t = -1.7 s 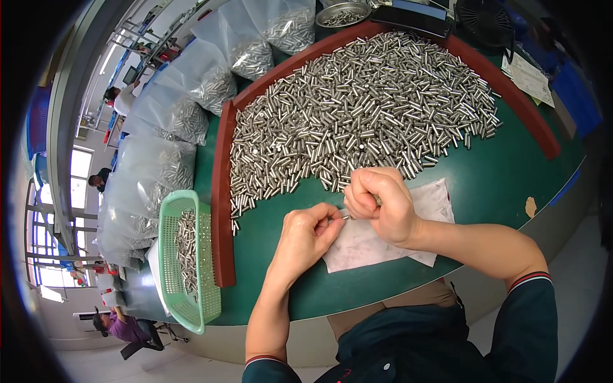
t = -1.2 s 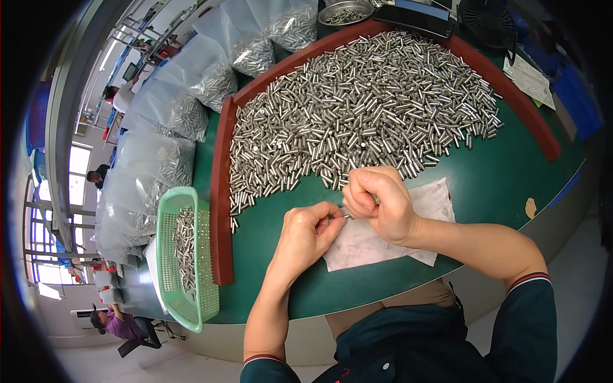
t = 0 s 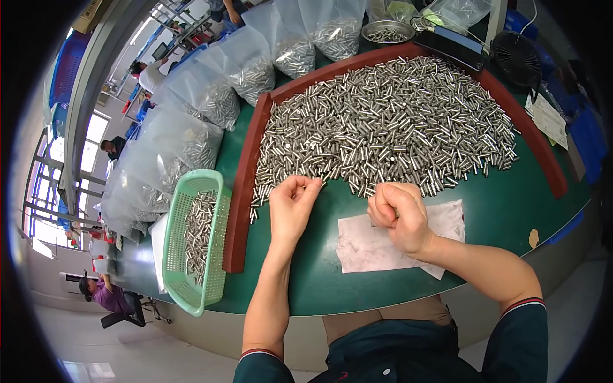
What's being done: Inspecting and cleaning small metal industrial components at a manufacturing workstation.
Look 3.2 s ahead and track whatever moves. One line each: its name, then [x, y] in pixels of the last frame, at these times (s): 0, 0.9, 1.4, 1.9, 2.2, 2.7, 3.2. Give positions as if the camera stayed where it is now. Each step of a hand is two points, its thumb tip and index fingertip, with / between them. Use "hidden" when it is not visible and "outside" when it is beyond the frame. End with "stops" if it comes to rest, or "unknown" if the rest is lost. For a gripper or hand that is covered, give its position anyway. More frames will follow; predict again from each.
small steel pin: [323, 181] [366, 228] [365, 227] [365, 227] [364, 227] [322, 191] hidden
left hand: [316, 182]/[312, 190] [357, 232]/[352, 229] [355, 231]/[351, 230] [356, 232]/[351, 231] [358, 230]/[351, 231] [314, 193]/[318, 191] [299, 188]/[295, 189]

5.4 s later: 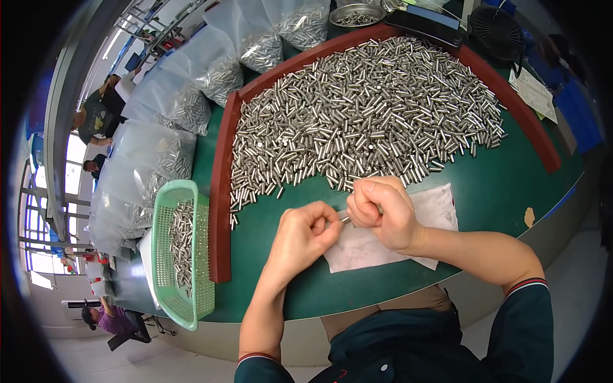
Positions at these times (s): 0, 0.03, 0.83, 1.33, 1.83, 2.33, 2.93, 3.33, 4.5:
small steel pin: [345, 219] [341, 215] [289, 199] hidden hidden hidden hidden hidden hidden
small steel pin: hidden hidden hidden [288, 187] [346, 227] [346, 227] [347, 228] [345, 225] hidden
handful of steel pins: [308, 222] [308, 222] [286, 213] [301, 221] [314, 229] [317, 227] [319, 227] [321, 223] hidden
left hand: [333, 223]/[329, 226] [332, 219]/[329, 223] [272, 186]/[288, 195] [288, 191]/[276, 199] [335, 233]/[333, 229] [338, 233]/[331, 231] [339, 233]/[331, 233] [339, 229]/[331, 230] [272, 181]/[268, 188]

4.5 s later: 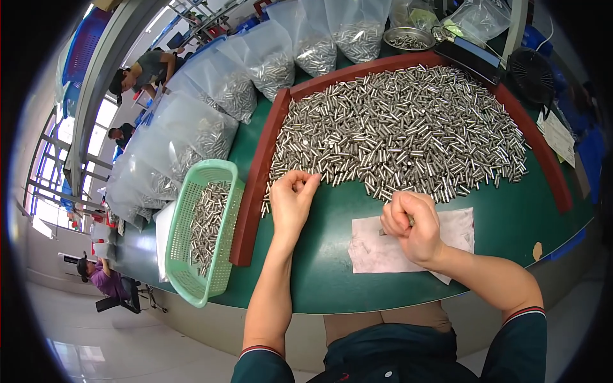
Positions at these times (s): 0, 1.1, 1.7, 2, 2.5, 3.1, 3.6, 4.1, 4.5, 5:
small steel pin: [321, 177] [374, 227] [374, 229] [373, 227] [372, 215] [335, 199] hidden hidden hidden hidden
small steel pin: hidden hidden hidden hidden hidden hidden [330, 176] [377, 231] stops
handful of steel pins: hidden [342, 227] [341, 228] [344, 227] [342, 215] [331, 207] [316, 186] [347, 231] [349, 234] [352, 234]
left hand: [314, 177]/[308, 183] [365, 231]/[361, 228] [364, 231]/[360, 229] [366, 230]/[360, 229] [364, 216]/[364, 218] [327, 181]/[335, 195] [327, 181]/[321, 180] [368, 233]/[364, 231] stops
right hand: [399, 199]/[409, 225] [408, 187]/[413, 217] [402, 190]/[408, 221] [394, 200]/[401, 229] [396, 196]/[402, 225] [398, 193]/[407, 220] [398, 197]/[408, 221] [409, 189]/[414, 220] [407, 190]/[413, 222] [395, 194]/[405, 224]

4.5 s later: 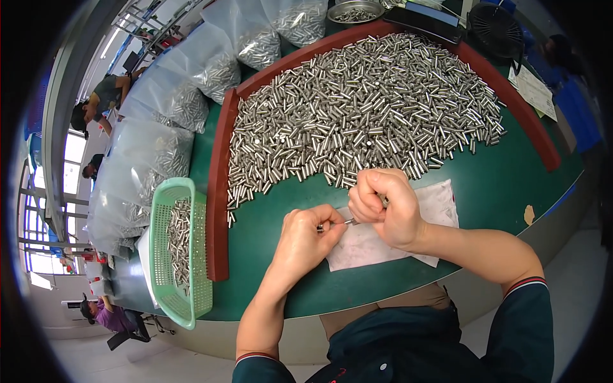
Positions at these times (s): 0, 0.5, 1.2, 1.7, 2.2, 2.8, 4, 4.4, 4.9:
small steel pin: [349, 221] [348, 222] [326, 203] [326, 196] [308, 189] hidden hidden hidden hidden
handful of steel pins: [320, 228] [323, 227] hidden hidden [305, 209] [179, 279] hidden hidden hidden
left hand: [338, 227]/[334, 226] [340, 226]/[335, 227] [320, 207]/[321, 206] [321, 196]/[329, 194] [302, 185]/[322, 184] [153, 216]/[141, 213] [341, 226]/[335, 224] stops
right hand: [367, 175]/[380, 209] [353, 182]/[371, 213] [377, 177]/[387, 210] [374, 170]/[384, 202] unknown

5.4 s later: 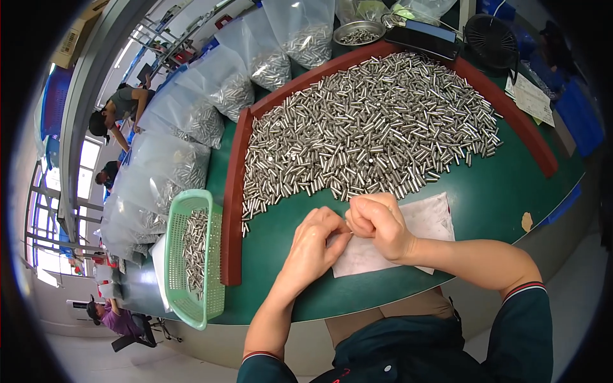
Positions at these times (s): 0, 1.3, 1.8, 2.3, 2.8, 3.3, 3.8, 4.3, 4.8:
small steel pin: hidden hidden [328, 197] [346, 235] [349, 231] [352, 234] [342, 223] [330, 210] hidden
left hand: [345, 233]/[338, 231] [311, 186]/[296, 192] [325, 203]/[314, 204] [341, 245]/[344, 236] [343, 237]/[336, 234] [344, 238]/[339, 239] [347, 235]/[337, 239] [324, 209]/[334, 202] [288, 190]/[292, 199]

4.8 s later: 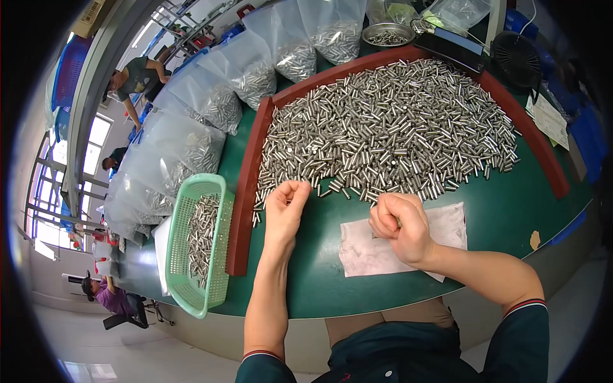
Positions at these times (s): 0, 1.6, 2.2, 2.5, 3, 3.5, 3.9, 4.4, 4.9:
small steel pin: hidden [364, 235] [362, 233] [347, 211] [315, 204] hidden hidden hidden hidden
small steel pin: hidden hidden hidden hidden hidden [323, 189] [362, 235] stops
left hand: [304, 184]/[307, 194] [354, 238]/[349, 238] [356, 237]/[347, 238] [344, 215]/[344, 213] [303, 187]/[311, 200] [312, 195]/[314, 188] [346, 239]/[346, 235] [355, 240]/[350, 237] [356, 239]/[349, 238]

